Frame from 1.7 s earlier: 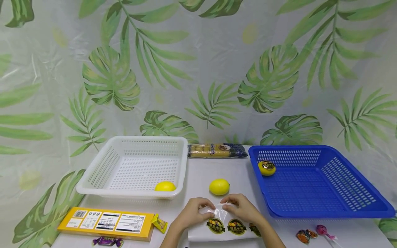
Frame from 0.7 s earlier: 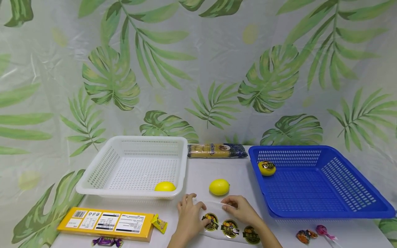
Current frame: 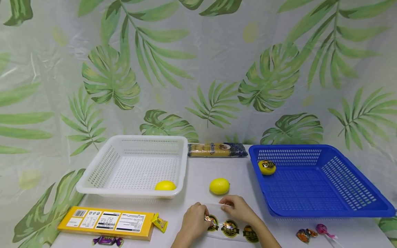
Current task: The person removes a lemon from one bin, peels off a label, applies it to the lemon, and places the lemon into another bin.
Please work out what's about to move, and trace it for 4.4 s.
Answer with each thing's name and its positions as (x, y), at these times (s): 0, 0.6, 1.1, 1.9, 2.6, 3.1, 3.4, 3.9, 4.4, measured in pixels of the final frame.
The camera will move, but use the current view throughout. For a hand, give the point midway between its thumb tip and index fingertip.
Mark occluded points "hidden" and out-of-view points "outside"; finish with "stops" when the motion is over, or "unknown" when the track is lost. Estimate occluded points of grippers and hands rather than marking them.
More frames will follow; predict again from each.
yellow lemon: (219, 187) (219, 187) (219, 187) (220, 187) (218, 184) (218, 178) (218, 178) (218, 180) (214, 181)
round black and gold sticker: (211, 223) (212, 224) (213, 220) (212, 187) (215, 178) (219, 179) (219, 179) (216, 180) (215, 179)
left hand: (212, 219) (213, 219) (211, 214) (210, 183) (212, 175) (215, 175) stops
right hand: (223, 205) (223, 208) (223, 215) (223, 182) (218, 184) (218, 178) (217, 178) stops

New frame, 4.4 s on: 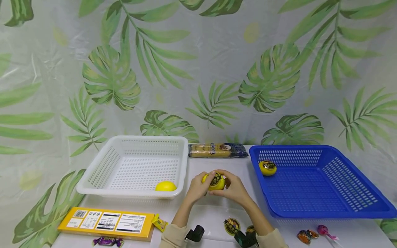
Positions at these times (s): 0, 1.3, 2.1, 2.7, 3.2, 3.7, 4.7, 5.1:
yellow lemon: (214, 182) (215, 177) (216, 179) (215, 179) (218, 181) (239, 173) (291, 150) (291, 155)
round black and gold sticker: (215, 179) (215, 175) (216, 177) (214, 177) (219, 178) (242, 171) (295, 148) (294, 153)
left hand: (216, 176) (210, 173) (210, 175) (209, 175) (211, 175) (227, 174) (268, 184) (268, 184)
right hand: (215, 180) (216, 169) (220, 170) (222, 170) (218, 179) (238, 173) (289, 149) (289, 155)

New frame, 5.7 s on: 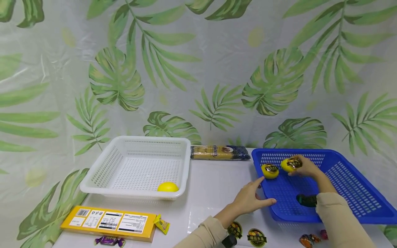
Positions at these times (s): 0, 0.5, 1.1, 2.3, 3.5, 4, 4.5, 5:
right hand: (292, 166) (291, 170) (292, 171) (269, 164) (219, 165) (197, 175) (184, 180) (185, 181)

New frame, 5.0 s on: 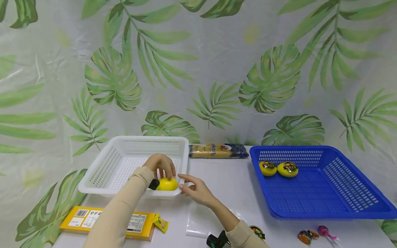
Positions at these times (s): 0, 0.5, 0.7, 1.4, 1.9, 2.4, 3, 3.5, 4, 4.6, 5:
yellow lemon: (167, 185) (168, 184) (167, 184) (166, 183) (166, 173) (172, 152) (205, 162) (224, 182) stops
left hand: (176, 179) (176, 180) (175, 182) (173, 185) (175, 171) (177, 148) (209, 157) (227, 176) (228, 178) stops
right hand: (183, 180) (183, 180) (183, 180) (182, 180) (181, 180) (182, 181) (210, 191) (231, 211) (233, 218) (235, 216) (235, 216)

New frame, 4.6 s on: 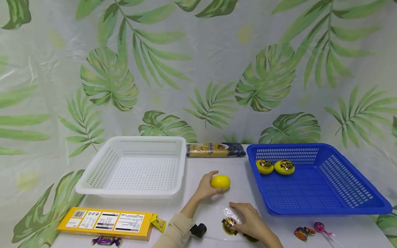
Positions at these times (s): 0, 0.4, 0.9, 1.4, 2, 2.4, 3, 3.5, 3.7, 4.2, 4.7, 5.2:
yellow lemon: (220, 183) (221, 183) (220, 183) (220, 183) (220, 183) (220, 183) (220, 183) (220, 183) (220, 183) (219, 183) (221, 170) (219, 169)
round black and gold sticker: (230, 226) (230, 226) (230, 226) (230, 226) (231, 226) (231, 226) (228, 216) (213, 175) (214, 171) (215, 169) (219, 167) (220, 169)
left hand: (224, 179) (223, 179) (226, 202) (226, 216) (234, 228) (231, 224) (225, 212) (213, 176) (212, 170) (212, 168) (215, 165) (216, 166)
right hand: (232, 215) (233, 215) (235, 214) (240, 212) (240, 213) (240, 212) (240, 212) (237, 187) (230, 180) (221, 182) (221, 170) (218, 168)

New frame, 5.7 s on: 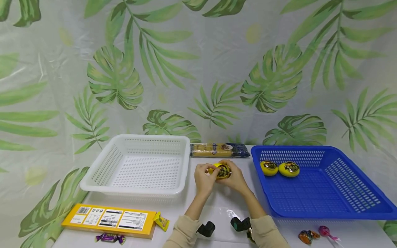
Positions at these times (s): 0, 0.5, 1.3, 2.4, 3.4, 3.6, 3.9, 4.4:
yellow lemon: (222, 171) (216, 176) (218, 174) (217, 175) (224, 176) (235, 173) (259, 164) (292, 151)
round black and gold sticker: (223, 172) (217, 174) (218, 174) (217, 174) (226, 174) (237, 171) (262, 162) (297, 149)
left hand: (220, 168) (217, 169) (214, 170) (212, 171) (216, 168) (223, 170) (248, 179) (269, 181)
right hand: (220, 171) (216, 176) (222, 164) (224, 165) (224, 177) (235, 174) (257, 164) (290, 152)

